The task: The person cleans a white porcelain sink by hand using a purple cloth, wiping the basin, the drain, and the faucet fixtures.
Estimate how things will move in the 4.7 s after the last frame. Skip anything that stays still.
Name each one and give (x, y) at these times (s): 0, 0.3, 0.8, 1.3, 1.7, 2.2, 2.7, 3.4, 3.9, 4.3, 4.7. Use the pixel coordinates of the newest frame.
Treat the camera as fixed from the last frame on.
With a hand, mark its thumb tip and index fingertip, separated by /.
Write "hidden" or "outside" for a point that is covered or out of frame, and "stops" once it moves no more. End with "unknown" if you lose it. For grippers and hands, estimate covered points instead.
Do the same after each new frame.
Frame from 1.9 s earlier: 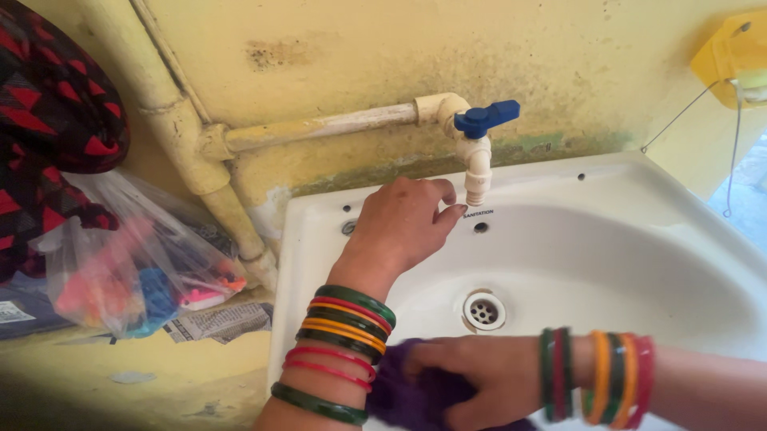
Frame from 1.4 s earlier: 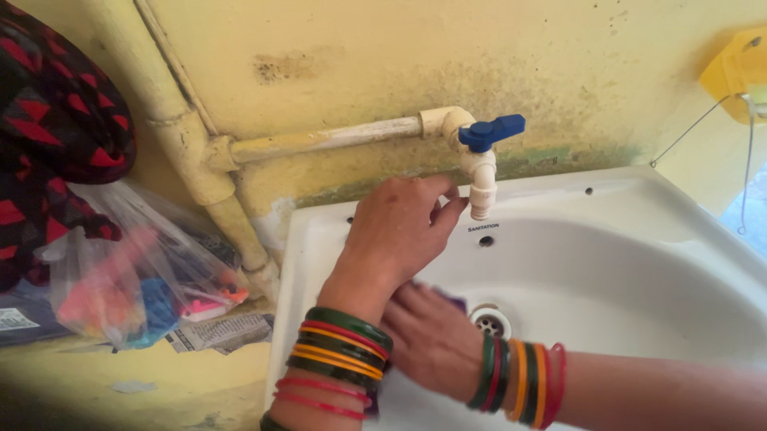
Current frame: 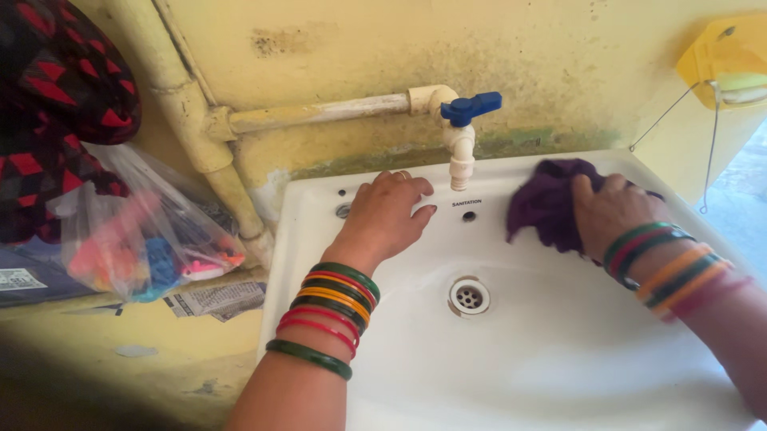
purple cloth: (561, 206) (610, 252) (623, 341) (464, 370) (580, 311) (461, 283) (438, 385) (517, 300) (484, 304) (398, 285) (512, 257)
left hand: (432, 209)/(427, 196) (431, 210)/(426, 197) (438, 210)/(431, 190) (436, 209)/(429, 193) (434, 211)/(427, 195) (432, 209)/(423, 194) (434, 212)/(427, 195) (437, 210)/(430, 195) (437, 212)/(429, 195) (436, 211)/(430, 194) (445, 209)/(444, 200)
right hand: (580, 220)/(590, 192) (637, 259)/(627, 229) (659, 378)/(695, 375) (514, 411)/(523, 397) (622, 321)/(600, 290) (451, 314)/(436, 254) (497, 406)/(397, 400) (579, 276)/(555, 232) (484, 335)/(460, 288) (425, 323)/(409, 313) (525, 280)/(529, 285)

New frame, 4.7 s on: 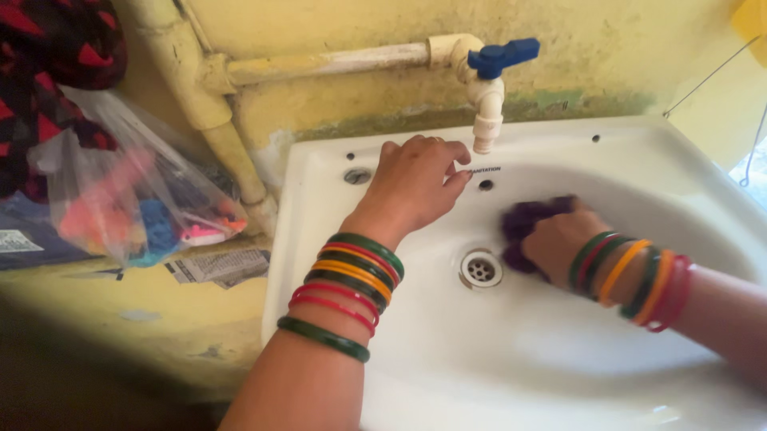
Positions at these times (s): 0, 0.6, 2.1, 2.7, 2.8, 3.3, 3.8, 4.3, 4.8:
purple cloth: (531, 232) (584, 381) (559, 293) (528, 299) (523, 285) (515, 267) (497, 285) (534, 290) (557, 316)
left hand: (463, 178)/(461, 168) (490, 208)/(479, 194) (506, 332)/(498, 301) (494, 276)/(499, 280) (488, 255)/(485, 264) (491, 222)/(490, 230) (469, 256)/(472, 238) (511, 318)/(499, 284) (539, 364)/(504, 331)
right hand: (544, 258)/(548, 262) (520, 369)/(541, 344) (570, 294)/(576, 281) (552, 290)/(534, 297) (546, 268)/(512, 265) (547, 238)/(569, 237) (529, 234)/(520, 225) (543, 283)/(551, 278) (548, 328)/(563, 315)

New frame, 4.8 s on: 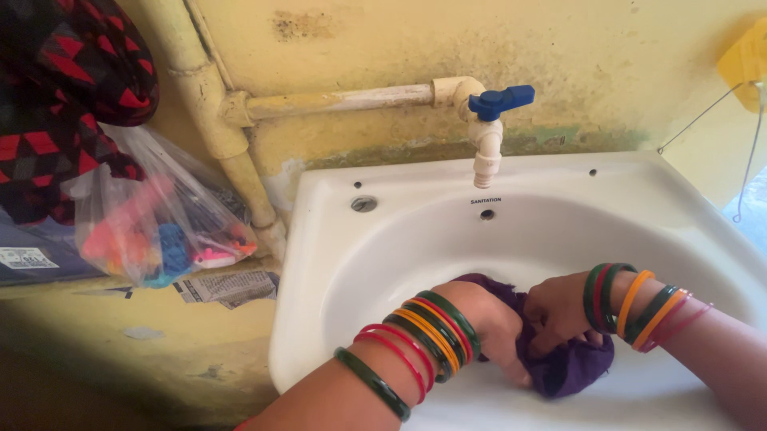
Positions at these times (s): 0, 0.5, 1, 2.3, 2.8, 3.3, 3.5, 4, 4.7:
purple cloth: (545, 345) (521, 307) (515, 374) (534, 364) (553, 307) (416, 322) (412, 366) (665, 339) (433, 396)
left hand: (526, 393)/(495, 359) (490, 312)/(473, 294) (495, 378)/(473, 348) (484, 241)/(478, 235) (478, 233)/(474, 224) (468, 224)/(462, 220) (471, 234)/(467, 226) (476, 244)/(471, 232) (445, 198)/(436, 188)
right hand: (537, 357)/(552, 345) (521, 286)/(503, 265) (515, 366)/(515, 353) (539, 372)/(514, 351) (548, 292)/(561, 281) (420, 374)/(389, 322) (446, 416)/(407, 380) (742, 385)/(665, 351) outside/(411, 382)

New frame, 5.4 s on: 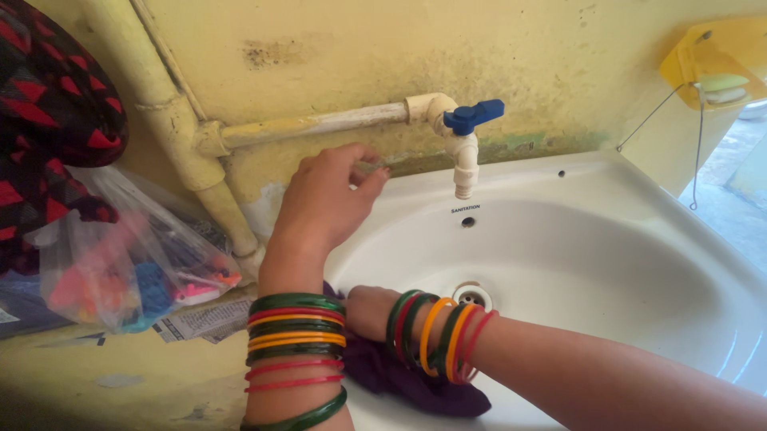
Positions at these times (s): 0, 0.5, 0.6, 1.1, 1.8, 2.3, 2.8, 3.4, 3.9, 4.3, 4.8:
purple cloth: (389, 369) (379, 311) (389, 298) (439, 264) (492, 249) (475, 229) (514, 309) (493, 305) (501, 315) (532, 361) (532, 350)
left hand: (384, 174)/(374, 161) (337, 164)/(334, 168) (336, 168)/(334, 172) (397, 205)/(393, 206) (445, 239)/(442, 241) (442, 263)/(435, 225) (476, 310)/(472, 268) (459, 357)/(468, 295) (456, 336)/(469, 303) (488, 376)/(472, 357) (462, 349)/(475, 338)
right hand: (339, 331)/(342, 324) (352, 235)/(352, 253) (372, 235)/(360, 220) (444, 186)/(441, 219) (551, 177)/(517, 191) (521, 211)/(511, 198) (557, 277)/(551, 265) (522, 302)/(503, 287) (526, 308)/(515, 299) (551, 372)/(555, 350) (561, 350)/(545, 344)

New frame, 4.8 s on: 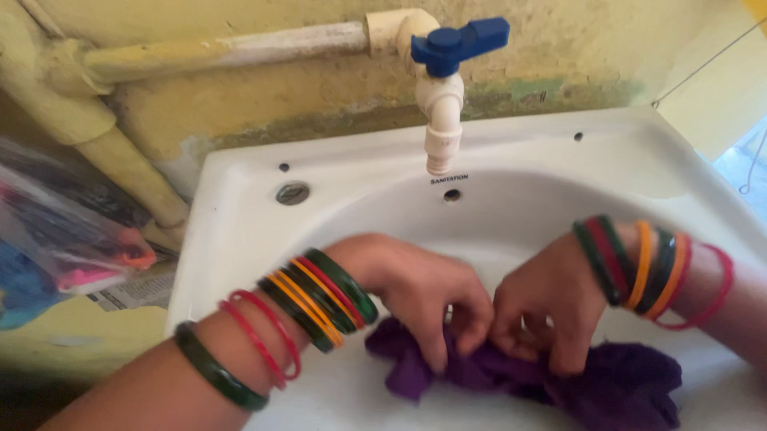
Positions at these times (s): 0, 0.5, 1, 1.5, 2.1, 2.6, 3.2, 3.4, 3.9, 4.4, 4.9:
purple cloth: (527, 374) (467, 285) (476, 307) (490, 312) (507, 315) (507, 293) (501, 313) (530, 333) outside (639, 364) (376, 420)
left hand: (435, 369)/(453, 351) (437, 275)/(440, 244) (426, 281)/(438, 278) (448, 357)/(443, 298) (443, 293)/(455, 291) (452, 307)/(455, 261) (446, 357)/(460, 306) (481, 383)/(502, 326) outside/(501, 422) (467, 279)/(468, 265) (446, 239)/(449, 220)
right hand: (564, 374)/(544, 361) (500, 252)/(489, 238) (502, 305)/(487, 275) (514, 318)/(485, 272) (519, 292)/(489, 295) (520, 273)/(506, 287) (537, 317)/(510, 300) (568, 346)/(554, 326) outside/(528, 420) (703, 376)/(654, 362) outside/(382, 420)

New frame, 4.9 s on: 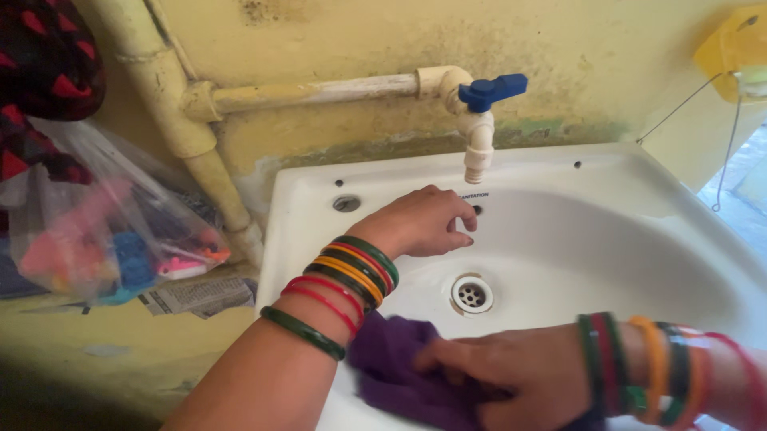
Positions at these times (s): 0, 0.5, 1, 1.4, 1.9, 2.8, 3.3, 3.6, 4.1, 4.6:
purple cloth: (419, 377) (408, 313) (511, 270) (549, 359) (537, 281) (527, 208) (415, 233) (383, 214) (523, 215) (588, 227)
left hand: (466, 243)/(466, 230) (458, 244)/(459, 230) (460, 253)/(463, 239) (476, 234)/(477, 228) (458, 196)/(462, 187) (457, 188)/(463, 182) (453, 175)/(458, 162) (465, 181)/(457, 177) (472, 191)/(462, 187) (470, 189)/(466, 185)
right hand: (493, 420)/(424, 380) (424, 326)/(382, 288) (530, 295)/(489, 265) (584, 382)/(530, 349) (570, 299)/(525, 257) (545, 262)/(522, 194) (422, 268)/(394, 214) (404, 247)/(369, 217) (560, 234)/(519, 214) (626, 258)/(592, 220)

